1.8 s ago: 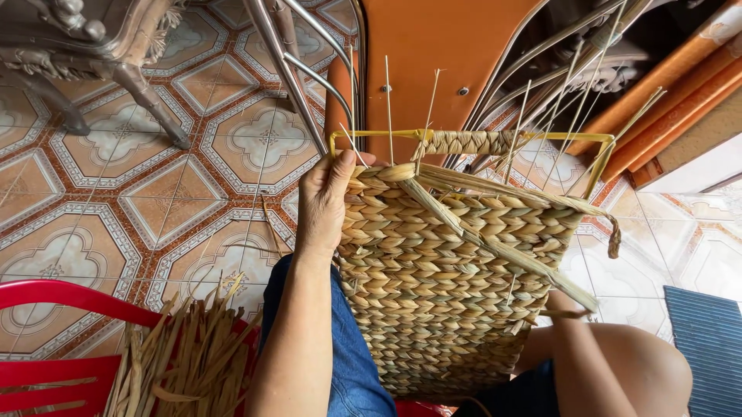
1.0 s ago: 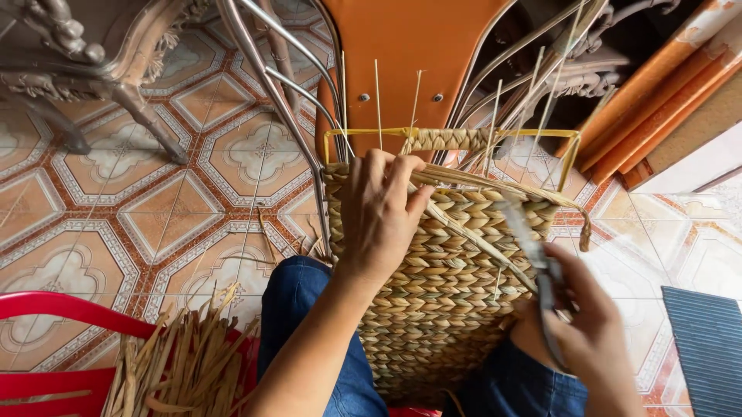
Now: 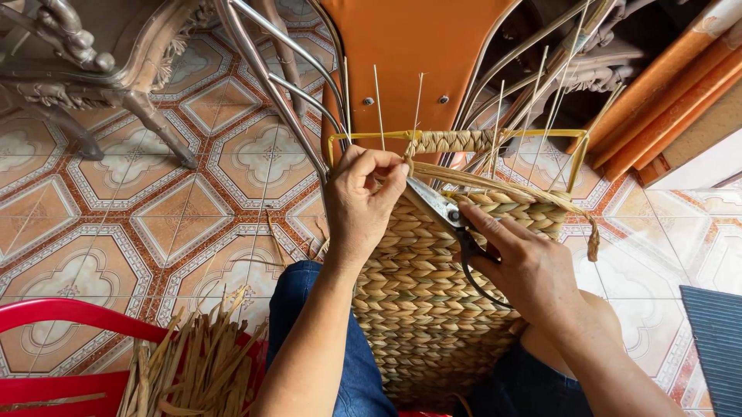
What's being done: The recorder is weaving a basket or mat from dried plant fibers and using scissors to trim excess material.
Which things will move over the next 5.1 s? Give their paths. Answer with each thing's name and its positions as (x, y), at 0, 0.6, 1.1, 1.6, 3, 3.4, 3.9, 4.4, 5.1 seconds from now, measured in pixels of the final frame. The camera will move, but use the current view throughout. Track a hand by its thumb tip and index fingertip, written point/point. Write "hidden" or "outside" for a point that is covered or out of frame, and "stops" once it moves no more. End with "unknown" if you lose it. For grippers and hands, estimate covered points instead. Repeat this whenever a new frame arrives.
black-handled scissors: (457, 222) (490, 201) (474, 200) (529, 259) (512, 229) (512, 229) (555, 238) (541, 225) (544, 240)
left hand: (404, 164)/(398, 169) (424, 136)/(409, 105) (431, 137)/(424, 140) (429, 168)/(425, 161) (455, 184)/(439, 189) (439, 164)/(430, 170) (466, 190)/(461, 169) (474, 182)/(468, 171) (472, 170)/(462, 174)
right hand: (466, 257)/(467, 206) (496, 244)/(498, 182) (481, 241)/(477, 183) (543, 295)/(536, 242) (524, 272)/(511, 211) (519, 266)/(513, 213) (569, 279)/(569, 229) (542, 266)/(548, 213) (563, 277)/(552, 228)

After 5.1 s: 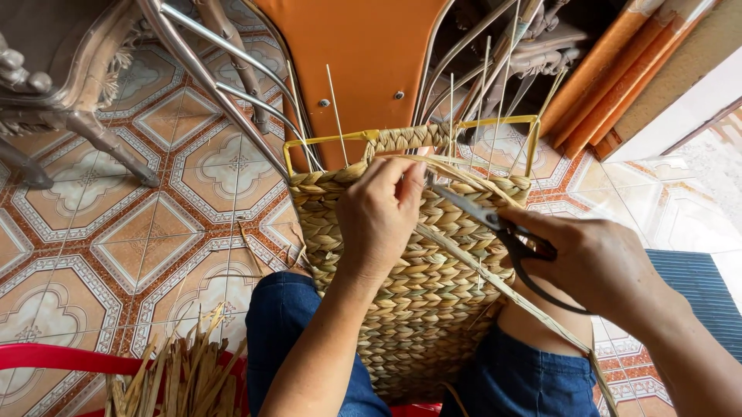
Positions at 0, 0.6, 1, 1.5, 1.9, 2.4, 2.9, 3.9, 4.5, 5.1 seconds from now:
black-handled scissors: (499, 225) (516, 206) (507, 208) (552, 186) (567, 190) (566, 187) (557, 181) hidden hidden hidden
tan fiber strand: (470, 178) (470, 178) (470, 178) (470, 178) (470, 178) (470, 178) (470, 178) (470, 178) (511, 184) hidden
left hand: (420, 165)/(413, 170) (469, 145)/(457, 142) (466, 137)/(453, 140) (466, 166)/(453, 169) (455, 149)/(444, 155) (279, 143)/(232, 110) (299, 210)/(314, 199) (333, 236)/(338, 212) (318, 206)/(327, 224) (312, 224)/(330, 203)
right hand: (519, 258)/(505, 213) (521, 244)/(519, 195) (516, 244)/(511, 196) (538, 210)/(526, 187) (565, 203)/(546, 181) (569, 196)/(548, 178) (566, 186)/(543, 174) (516, 198)/(509, 193) (547, 139)/(517, 150) (316, 117)/(328, 120)

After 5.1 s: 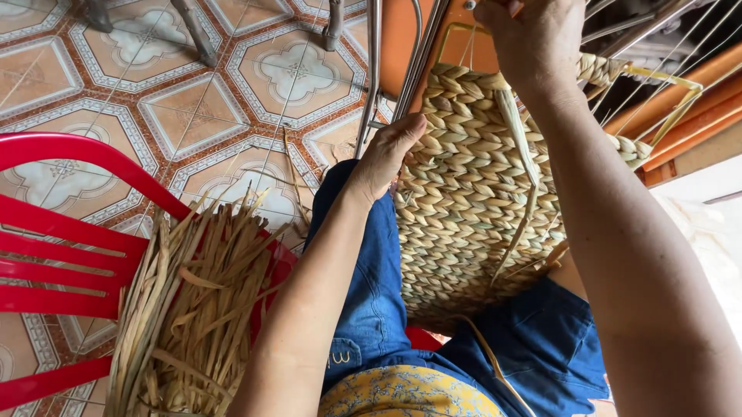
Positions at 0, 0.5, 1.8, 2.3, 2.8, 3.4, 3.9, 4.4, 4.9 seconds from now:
woven basket with yellow frame: (499, 199) (495, 197) (518, 191) (503, 186) (496, 187) (510, 187) (518, 193) (528, 183) (533, 180)
long pale fiber strand: (533, 185) (533, 185) (533, 185) (524, 179) (545, 180) (572, 149) (550, 124) (549, 128) (577, 138)
tan fiber strand: hidden hidden (611, 100) (421, 110) (459, 127) (544, 116) (529, 193) (496, 78) (485, 67)
left hand: (422, 124)/(434, 117) (420, 124)/(437, 123) (505, 96)/(507, 78) (482, 54)/(490, 63) (492, 69)/(501, 67) (531, 147)/(552, 139) (492, 88)/(485, 75) (480, 91)/(467, 89) (454, 68)/(450, 76)
right hand: (486, 9)/(496, 16) outside (605, 88)/(601, 81) (485, 125)/(502, 118) (505, 87)/(522, 98) (566, 118)/(546, 133) (521, 95)/(537, 105) (513, 111)/(527, 108) (548, 114)/(558, 112)

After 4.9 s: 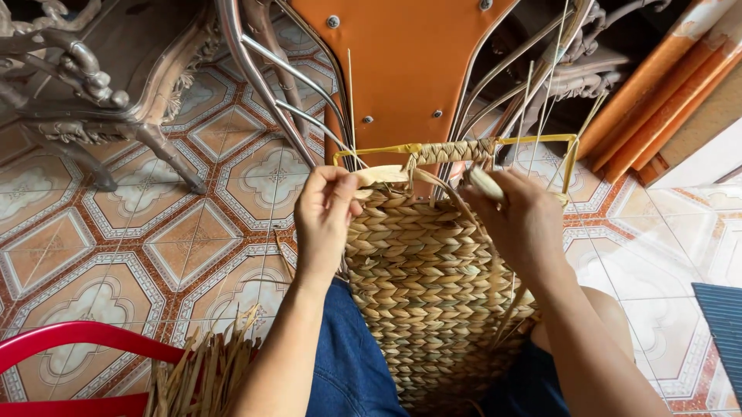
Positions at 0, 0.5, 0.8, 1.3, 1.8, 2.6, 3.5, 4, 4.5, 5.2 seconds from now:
long pale fiber strand: (501, 208) (485, 205) (523, 253) (618, 301) (541, 246) (442, 175) (497, 197) (488, 219) (488, 228) (487, 240)
tan fiber strand: (383, 175) (365, 180) (359, 195) (196, 271) (446, 273) (446, 273) (446, 273) (461, 156) (441, 153) (441, 148)
left hand: (357, 180)/(358, 186) (333, 193)/(341, 192) (331, 214)/(332, 209) (210, 258)/(216, 249) (387, 285)/(398, 263) (392, 179)/(388, 172) (391, 169)/(380, 165) (410, 191)/(412, 182) (400, 193)/(390, 184) (394, 171)/(401, 171)
right hand: (466, 191)/(478, 184) (449, 195)/(457, 174) (532, 183)/(499, 189) (667, 138)/(628, 143) (632, 163)/(621, 157) (424, 174)/(430, 164) (409, 215)/(430, 204) (465, 148)/(465, 145) (398, 199)/(399, 165) (430, 182)/(421, 168)

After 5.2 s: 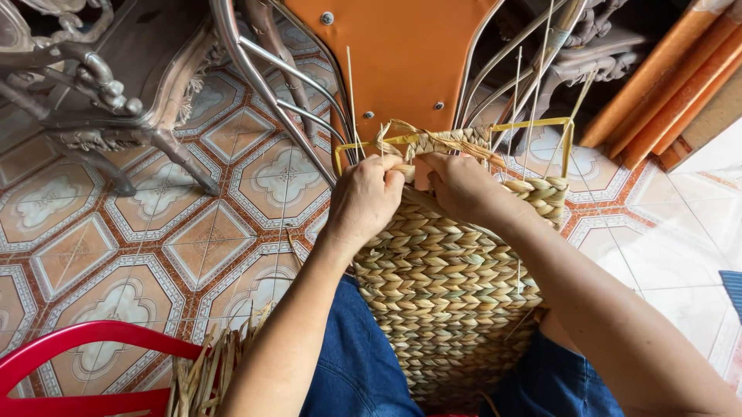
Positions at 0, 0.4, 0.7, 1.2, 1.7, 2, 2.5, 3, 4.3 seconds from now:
long pale fiber strand: (487, 228) (519, 239) (521, 243) (514, 225) stops
tan fiber strand: (435, 138) (440, 137) (447, 141) (461, 149) (442, 159) (503, 159) (574, 140) (506, 91) (432, 256)
left hand: (392, 164)/(400, 164) (411, 165)/(407, 174) (403, 157)/(395, 161) (401, 158)/(405, 165) (400, 161)/(404, 164) (395, 157)/(401, 159) (397, 166)/(395, 157) (413, 162)/(413, 155) (392, 162)/(397, 154)
right hand: (430, 173)/(421, 160) (415, 166)/(416, 170) (422, 165)/(429, 172) (448, 168)/(455, 170) (472, 161)/(475, 159) (531, 143)/(519, 148) (615, 130)/(605, 131) (453, 188)/(454, 165) (413, 186)/(409, 157)

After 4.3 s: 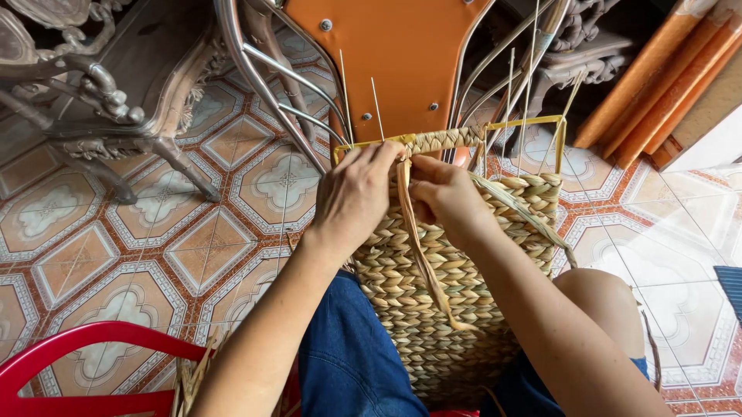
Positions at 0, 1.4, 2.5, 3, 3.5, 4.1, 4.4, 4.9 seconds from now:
woven basket with yellow frame: (445, 269) (473, 262) (475, 269) (473, 270) (467, 272) (470, 273) (458, 273) (454, 266)
long pale fiber strand: (522, 211) (529, 204) (514, 187) (487, 174) (343, 159) (285, 229) (254, 272) (346, 313)
tan fiber strand: (422, 257) (422, 257) (422, 257) (422, 257) (422, 257) (422, 257) (373, 192) (383, 203)
left hand: (390, 160)/(396, 153) (389, 157)/(374, 157) (401, 185)/(389, 178) (393, 186)/(384, 185) (320, 186)/(332, 188) (152, 283)/(161, 272) (279, 267)/(266, 239) (371, 184)/(385, 160)
right hand: (412, 184)/(408, 156) (446, 198)/(447, 159) (454, 202)/(445, 169) (457, 199)/(444, 178) (456, 194)/(442, 179) (446, 195)/(437, 162) (405, 149)/(408, 143) (396, 162)/(392, 153)

